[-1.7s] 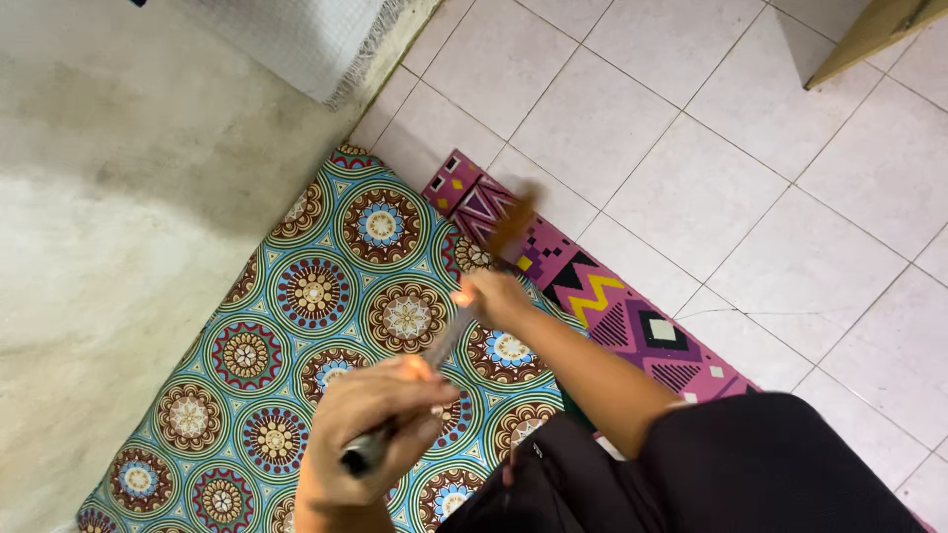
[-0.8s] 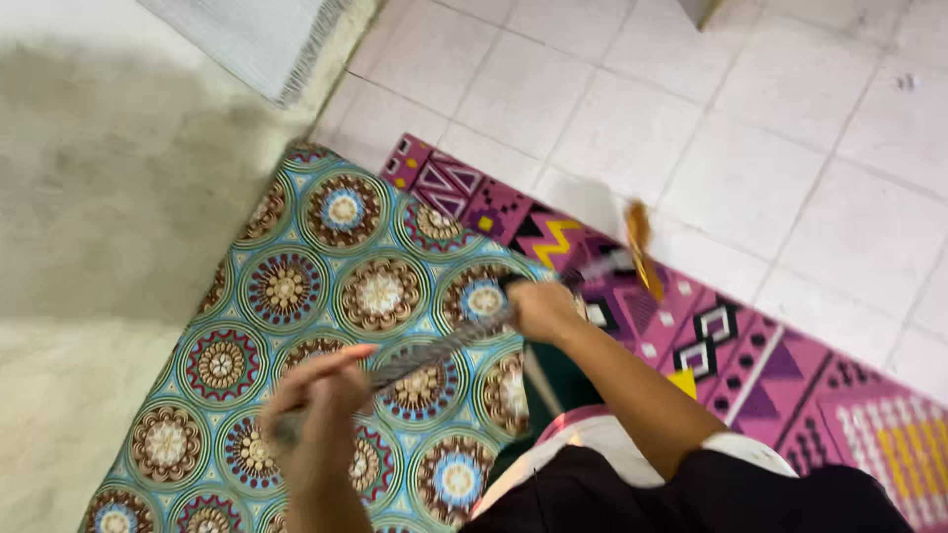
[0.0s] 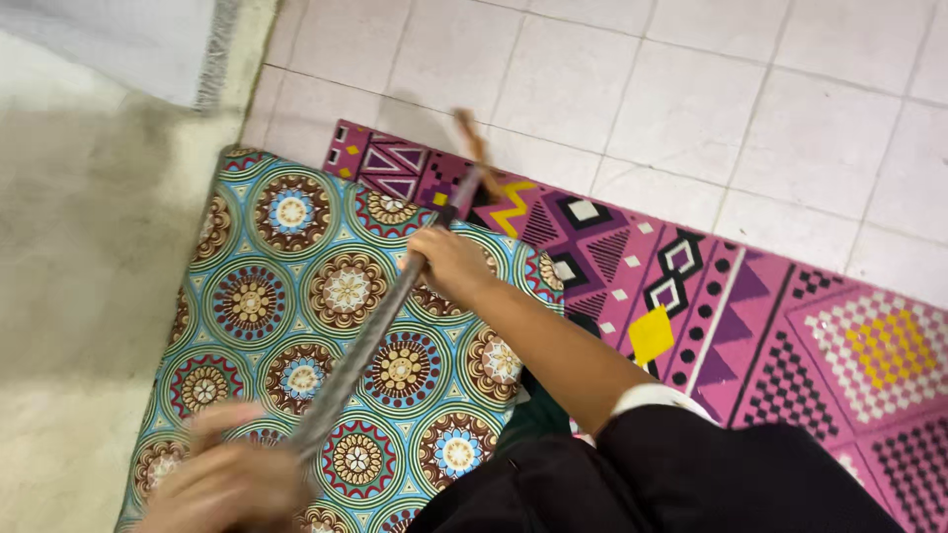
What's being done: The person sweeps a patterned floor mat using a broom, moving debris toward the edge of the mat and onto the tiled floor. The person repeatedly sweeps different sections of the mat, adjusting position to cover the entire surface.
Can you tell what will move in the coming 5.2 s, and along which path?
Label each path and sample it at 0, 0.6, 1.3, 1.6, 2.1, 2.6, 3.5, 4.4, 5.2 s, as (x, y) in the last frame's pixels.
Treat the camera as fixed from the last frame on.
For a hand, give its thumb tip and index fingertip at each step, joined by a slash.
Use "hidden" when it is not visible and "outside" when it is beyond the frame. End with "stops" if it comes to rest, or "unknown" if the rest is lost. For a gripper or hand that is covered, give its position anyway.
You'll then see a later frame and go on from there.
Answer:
broom with grey handle and orange bristles: (403, 284) (430, 283) (455, 296) (542, 302) (520, 284) (476, 274) (543, 241) (634, 259) (564, 258)
left hand: (349, 474)/(340, 473) (468, 468)/(451, 447) (454, 441)/(463, 420) (447, 377)/(458, 360) (486, 411)/(496, 379) (465, 349)/(470, 332) (450, 323)/(426, 326) (554, 402)/(557, 373) (455, 419)/(475, 420)
right hand: (406, 266)/(421, 262) (412, 268)/(430, 268) (431, 285)/(451, 280) (556, 297)/(561, 291) (503, 267)/(523, 264) (469, 272)/(479, 265) (538, 231)/(553, 228) (633, 214)/(649, 223) (560, 239)/(573, 232)

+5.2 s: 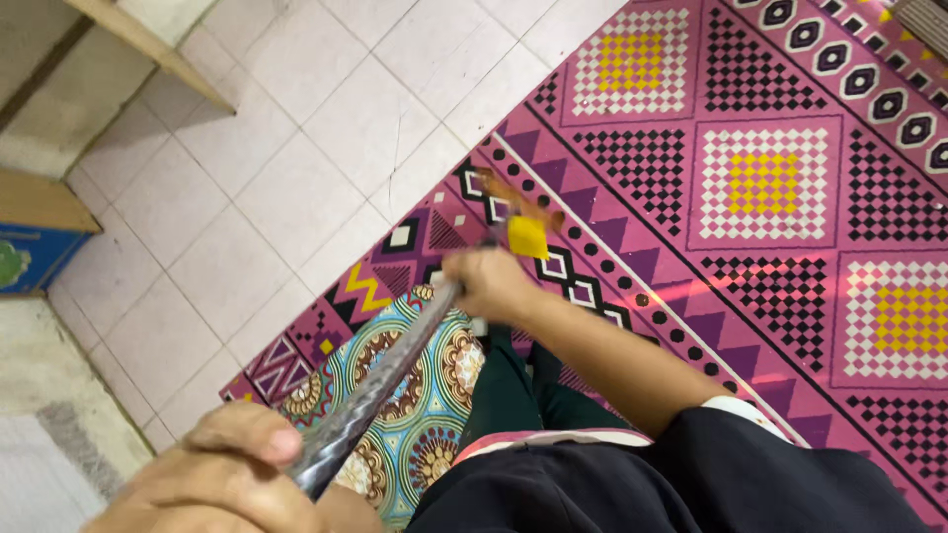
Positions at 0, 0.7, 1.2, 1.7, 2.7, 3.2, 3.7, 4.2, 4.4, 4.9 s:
broom with grey handle and orange bristles: (437, 308) (539, 303) (522, 261) (619, 241) (757, 242) (807, 347) (851, 207) (795, 203) (858, 164) (877, 245)
left hand: (411, 504)/(414, 487) (432, 277)/(418, 302) (358, 463)/(318, 463) (695, 496)/(655, 448) (883, 470)/(867, 444) (851, 351)/(843, 353) outside outside outside outside
right hand: (460, 292)/(460, 279) (547, 309)/(564, 304) (513, 239)/(531, 238) (571, 200)/(581, 200) (664, 207)/(677, 207) (752, 342)/(762, 334) (725, 191)/(737, 196) (709, 201)/(714, 192) (734, 153)/(744, 154) (791, 262)/(786, 250)

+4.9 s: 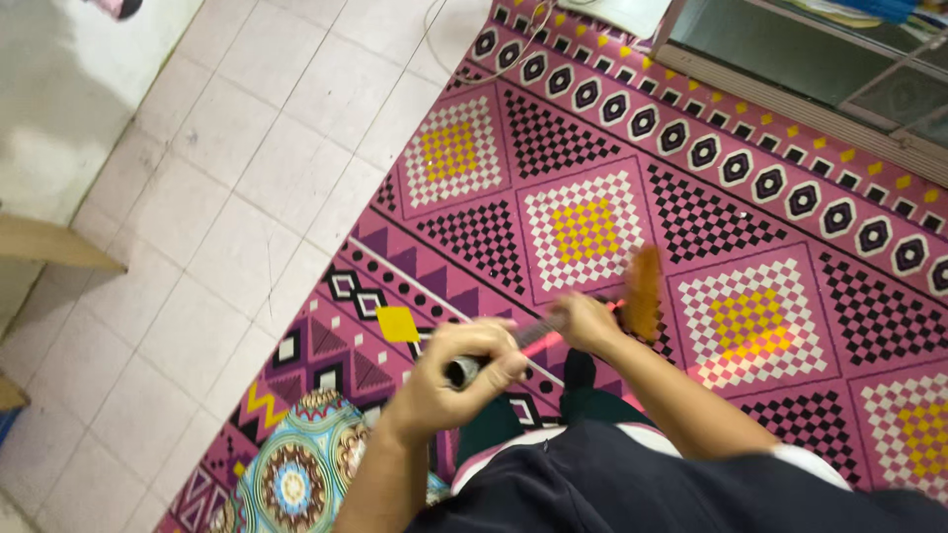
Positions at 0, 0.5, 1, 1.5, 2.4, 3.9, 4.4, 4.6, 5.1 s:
broom with grey handle and orange bristles: (545, 326) (510, 271) (481, 223) (516, 199) (502, 79) (592, 125) (606, 109) (562, 81) (550, 67)
left hand: (516, 368)/(509, 376) (452, 379)/(453, 374) (524, 298)/(495, 298) (457, 198)/(461, 198) (553, 42)/(546, 49) (652, 17)/(641, 20) outside outside outside
right hand: (558, 326)/(555, 314) (525, 265)/(534, 256) (464, 229)/(466, 221) (542, 218)/(536, 208) (491, 126)/(487, 124) (591, 176)/(588, 182) (596, 162)/(587, 165) (540, 126)/(532, 130) (537, 112)/(529, 116)

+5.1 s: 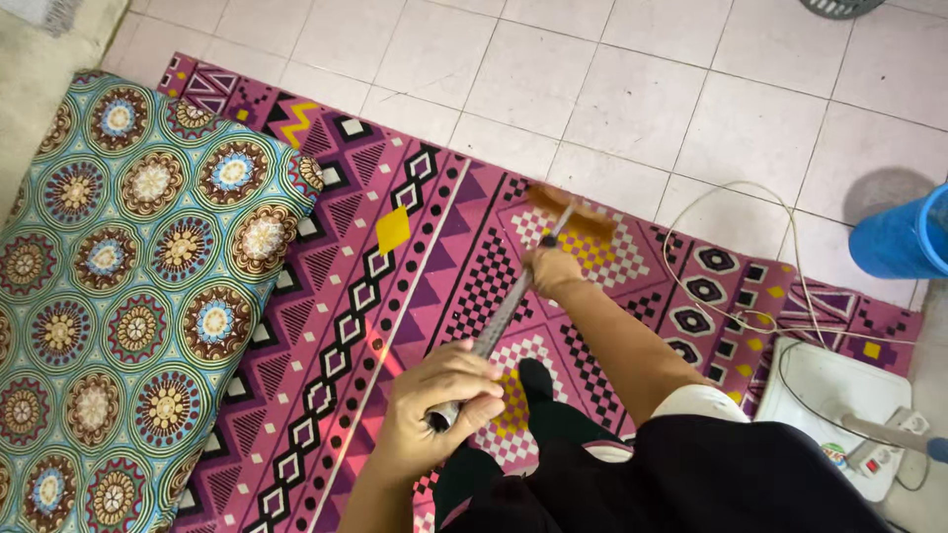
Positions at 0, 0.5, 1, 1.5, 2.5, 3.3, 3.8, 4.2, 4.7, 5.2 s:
broom with grey handle and orange bristles: (512, 299) (511, 307) (476, 342) (362, 419) (411, 306) (389, 330) (399, 278) (436, 252) (399, 264) (367, 277)
left hand: (504, 408)/(493, 394) (498, 404)/(489, 388) (440, 464)/(428, 456) outside (312, 390)/(314, 385) (302, 436)/(306, 411) (292, 345)/(276, 336) (336, 325)/(341, 322) (327, 326)/(328, 321) (302, 320)/(299, 310)
right hand: (525, 280)/(522, 271) (533, 287)/(525, 282) (501, 323)/(497, 313) (401, 401)/(395, 390) (447, 284)/(447, 276) (430, 318)/(428, 312) (449, 287)/(438, 280) (470, 245)/(470, 233) (430, 264)/(436, 248) (406, 282)/(405, 272)

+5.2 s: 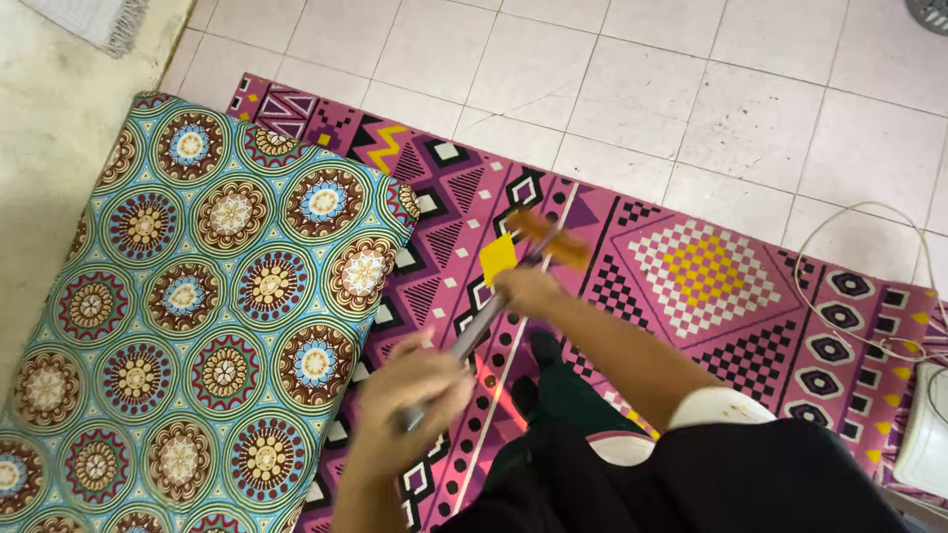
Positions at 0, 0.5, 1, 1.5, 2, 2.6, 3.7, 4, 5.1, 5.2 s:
broom with grey handle and orange bristles: (486, 315) (498, 330) (501, 318) (472, 328) (410, 351) (376, 353) (437, 378) (579, 368) (628, 491) (658, 466)
left hand: (465, 395)/(462, 385) (485, 405)/(475, 397) (465, 404)/(459, 403) (424, 431)/(422, 415) (339, 420)/(332, 420) (308, 465)/(290, 469) outside/(299, 486) outside/(551, 526) outside outside
right hand: (503, 308)/(500, 296) (516, 318)/(514, 315) (528, 316)/(521, 309) (494, 314)/(489, 307) (441, 333)/(439, 326) (419, 324)/(418, 318) (479, 345)/(485, 339) (567, 318)/(581, 313) (593, 419)/(591, 394) (621, 374)/(630, 364)

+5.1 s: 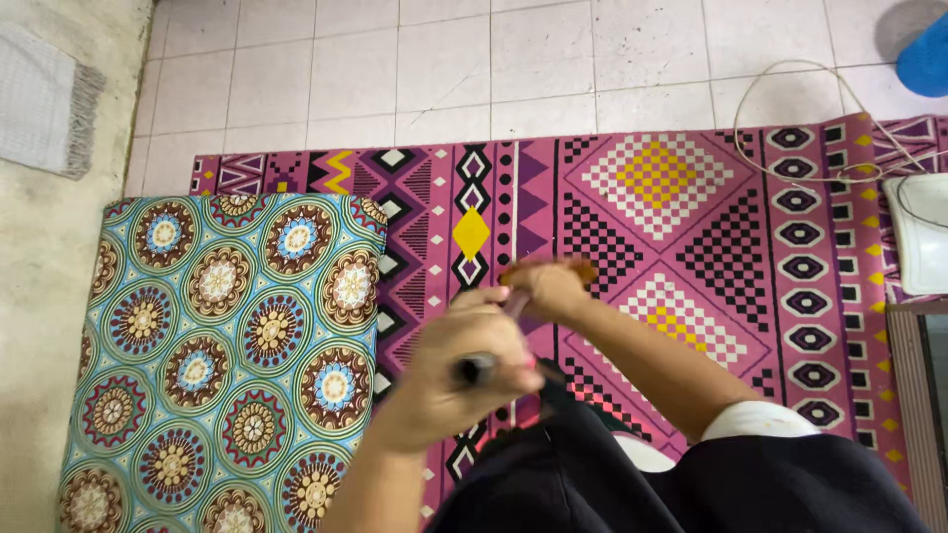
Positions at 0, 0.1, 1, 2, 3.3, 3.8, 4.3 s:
broom with grey handle and orange bristles: (514, 305) (542, 288) (525, 344) (681, 368) (759, 280) (737, 113) (760, 40)
left hand: (550, 387)/(513, 372) (583, 398)/(550, 380) outside/(453, 528) outside/(752, 521) (818, 255)/(776, 278) outside/(776, 33) outside
right hand: (512, 308)/(503, 287) (527, 267)/(533, 257) (530, 297)/(540, 288) (633, 314)/(630, 313) (716, 290)/(722, 278) (704, 158)/(716, 159) (704, 97)/(710, 92)

